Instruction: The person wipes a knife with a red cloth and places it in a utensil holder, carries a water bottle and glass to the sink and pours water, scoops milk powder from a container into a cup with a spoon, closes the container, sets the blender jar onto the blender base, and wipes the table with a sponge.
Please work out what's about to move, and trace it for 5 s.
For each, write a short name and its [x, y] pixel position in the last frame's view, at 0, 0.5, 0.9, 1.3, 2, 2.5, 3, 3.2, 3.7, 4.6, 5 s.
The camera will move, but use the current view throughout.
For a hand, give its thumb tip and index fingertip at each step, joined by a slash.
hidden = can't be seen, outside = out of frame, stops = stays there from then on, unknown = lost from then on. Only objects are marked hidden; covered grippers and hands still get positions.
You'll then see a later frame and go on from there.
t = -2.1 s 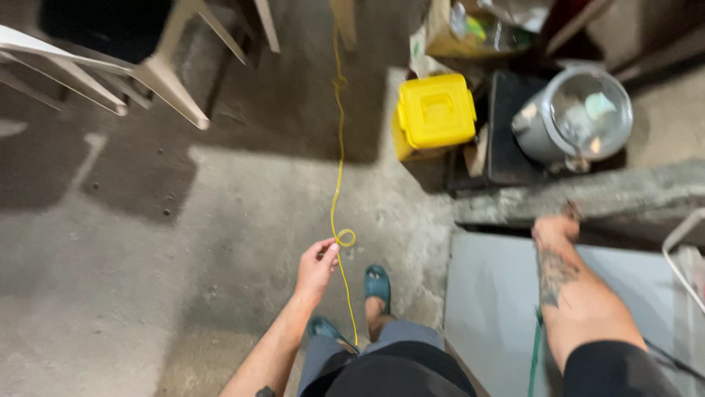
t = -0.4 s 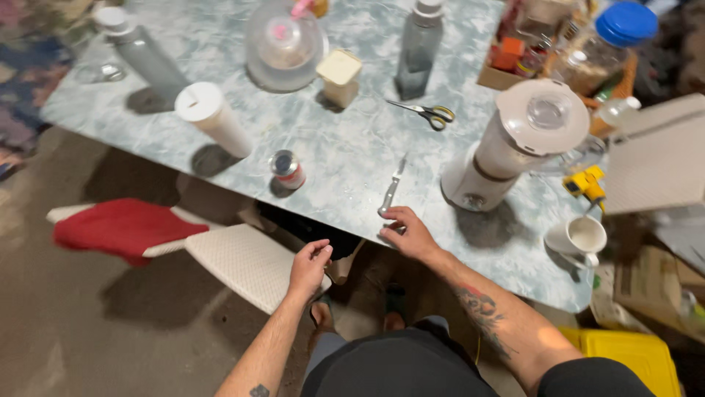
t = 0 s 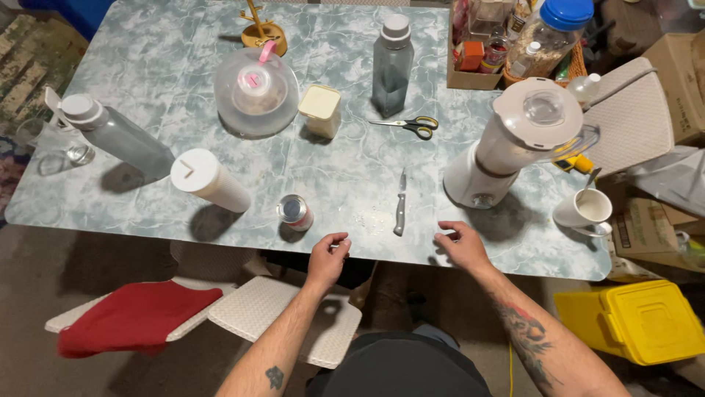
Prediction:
gray-handled knife: [401, 205] [401, 205] [401, 205] [401, 205] [401, 205] [401, 205] [401, 205] [401, 205] [391, 203] [354, 212] [350, 214]
small red and silver can: [295, 213] [295, 213] [295, 213] [295, 213] [314, 198] [378, 144] stops
left hand: [348, 242]/[348, 236] [270, 226]/[255, 223] [235, 188]/[179, 179] [233, 182]/[190, 174] [233, 182]/[197, 174] [234, 182]/[199, 174] [235, 184]/[199, 177] [237, 187]/[194, 182] [323, 223]/[321, 220] [361, 221]/[368, 223] [358, 218]/[363, 218]
right hand: [438, 237]/[439, 227] [376, 236]/[379, 224] [337, 232]/[339, 218] [301, 229]/[314, 190] [305, 215]/[324, 178] [364, 154]/[394, 128] [379, 168]/[403, 145] [390, 202]/[410, 179] [384, 218]/[399, 203] [360, 230]/[362, 215] [393, 191]/[397, 185]

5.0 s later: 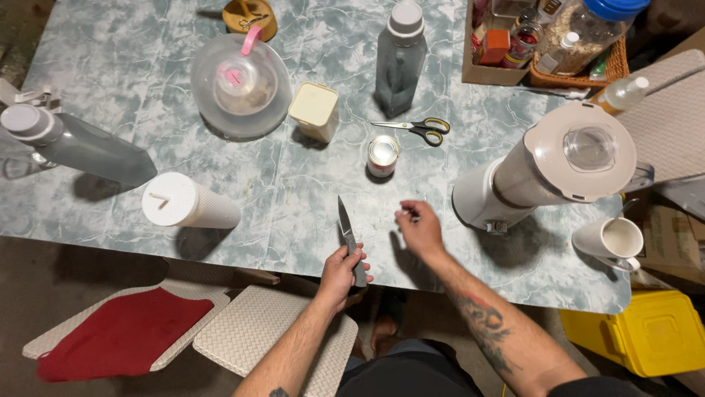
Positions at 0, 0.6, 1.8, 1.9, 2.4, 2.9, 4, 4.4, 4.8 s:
gray-handled knife: [349, 238] [309, 256] [303, 267] [308, 268] [340, 261] [355, 258] [296, 281] [300, 280] [285, 292]
small red and silver can: [382, 157] [382, 157] [382, 157] [382, 157] [382, 157] [382, 157] [388, 154] [375, 161] [358, 151]
black and yellow scissors: [416, 128] [416, 128] [417, 129] [420, 137] [432, 213] [437, 251] [421, 132] stops
gray translucent water bottle: [400, 60] [404, 56] [320, 44] stops
left hand: [358, 250]/[364, 246] [321, 264]/[326, 258] [313, 276]/[319, 269] [316, 277]/[322, 270] [345, 273]/[353, 269] [360, 273]/[367, 270] [304, 286]/[311, 278] [308, 282]/[314, 274] [293, 297]/[299, 285]
right hand: [398, 214]/[402, 206] [396, 67]/[444, 41] [426, 154]/[433, 137] [425, 164]/[436, 152] [429, 230]/[445, 234] [436, 268]/[439, 277] [380, 172]/[398, 140] [364, 177]/[384, 150] [359, 175]/[390, 149]

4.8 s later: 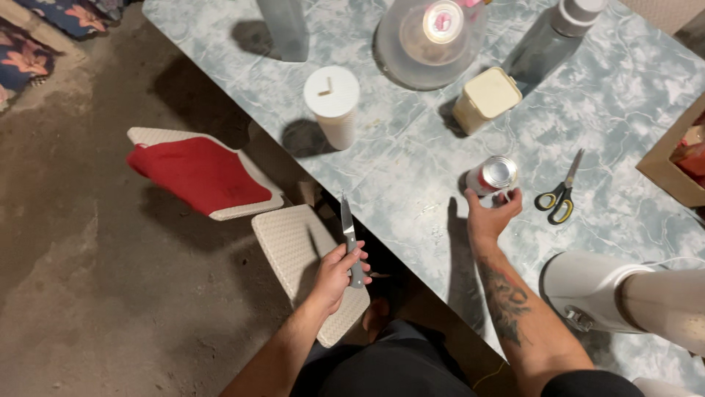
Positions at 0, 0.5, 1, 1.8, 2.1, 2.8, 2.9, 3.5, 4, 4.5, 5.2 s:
gray-handled knife: [350, 239] [225, 239] outside outside outside outside outside outside [11, 91] [99, 146] [151, 173]
red cloth: [198, 173] [198, 173] [198, 173] [198, 173] [198, 173] [198, 173] [198, 173] [198, 173] [198, 173] [185, 182] [156, 163]
left hand: [357, 248]/[364, 242] [228, 251]/[245, 241] [1, 319]/[25, 302] outside outside outside outside outside [2, 87]/[12, 107] [88, 148]/[94, 158] [149, 175]/[162, 178]
right hand: [470, 191]/[515, 189] [299, 217]/[306, 206] [52, 280]/[54, 270] outside outside outside outside outside [83, 156]/[103, 163] [174, 165]/[193, 171] [159, 171]/[171, 168]

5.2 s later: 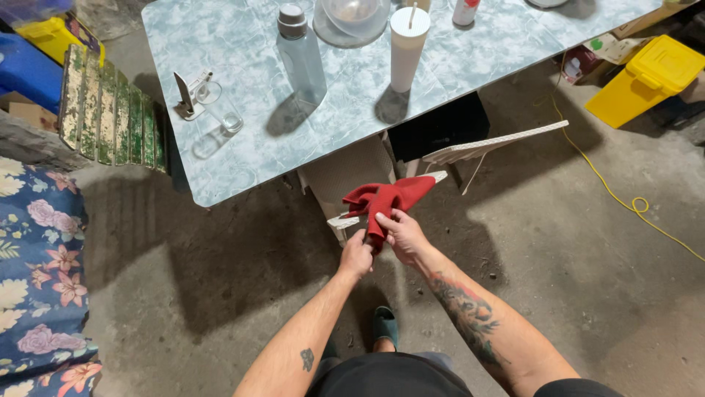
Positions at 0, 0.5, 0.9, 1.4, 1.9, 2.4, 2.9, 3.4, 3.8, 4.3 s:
gray-handled knife: [369, 240] [368, 244] [324, 264] [268, 240] [58, 275] outside outside outside outside outside
red cloth: [386, 201] [385, 202] [410, 202] [410, 204] hidden hidden hidden hidden hidden hidden
left hand: [372, 240]/[377, 233] [369, 253]/[367, 256] [326, 272]/[333, 275] [270, 247]/[278, 241] [59, 281]/[76, 265] outside outside outside outside outside
right hand: [383, 214]/[380, 211] [381, 206]/[380, 206] [391, 227]/[406, 214] [305, 236]/[307, 228] [85, 280]/[87, 276] outside outside outside outside outside

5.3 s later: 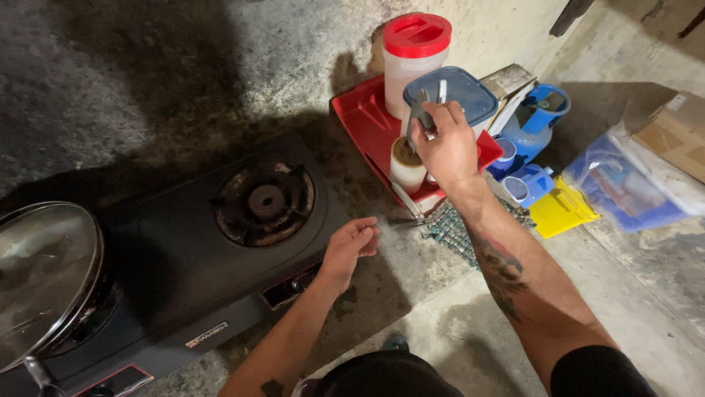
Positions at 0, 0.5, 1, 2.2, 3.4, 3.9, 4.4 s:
gray-handled knife: [422, 119] [409, 132] [415, 136] hidden hidden hidden hidden
left hand: [369, 229]/[375, 221] [371, 224]/[378, 218] [373, 228]/[379, 221] [527, 392]/[534, 371] outside outside outside
right hand: [414, 123]/[424, 107] [395, 131]/[403, 120] [423, 147]/[416, 121] outside outside outside outside

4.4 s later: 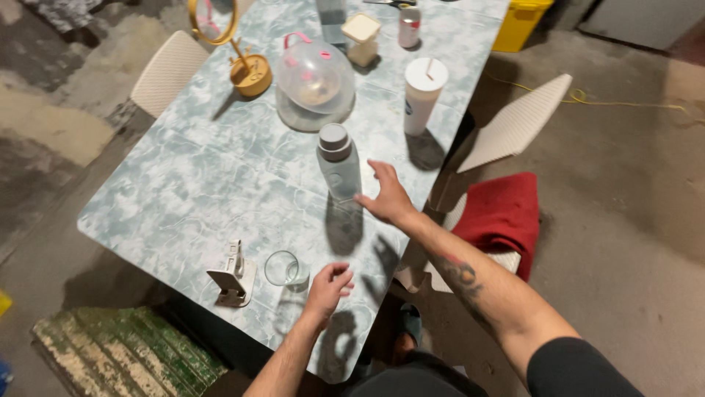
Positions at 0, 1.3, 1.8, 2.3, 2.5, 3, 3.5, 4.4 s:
gray translucent water bottle: [339, 165] [376, 222] [349, 250] [406, 292] [477, 344] outside outside hidden
clear drinking glass: [286, 271] [286, 271] [286, 271] [280, 269] [279, 267] [426, 372] outside hidden
left hand: [348, 272]/[347, 266] [378, 230]/[365, 201] [242, 225]/[249, 213] [303, 278]/[261, 254] [304, 268]/[276, 255] outside/[435, 359] outside unknown
right hand: [357, 198]/[371, 161] [372, 250]/[380, 201] [341, 275]/[356, 223] [392, 321]/[426, 274] [460, 369]/[515, 336] outside outside unknown

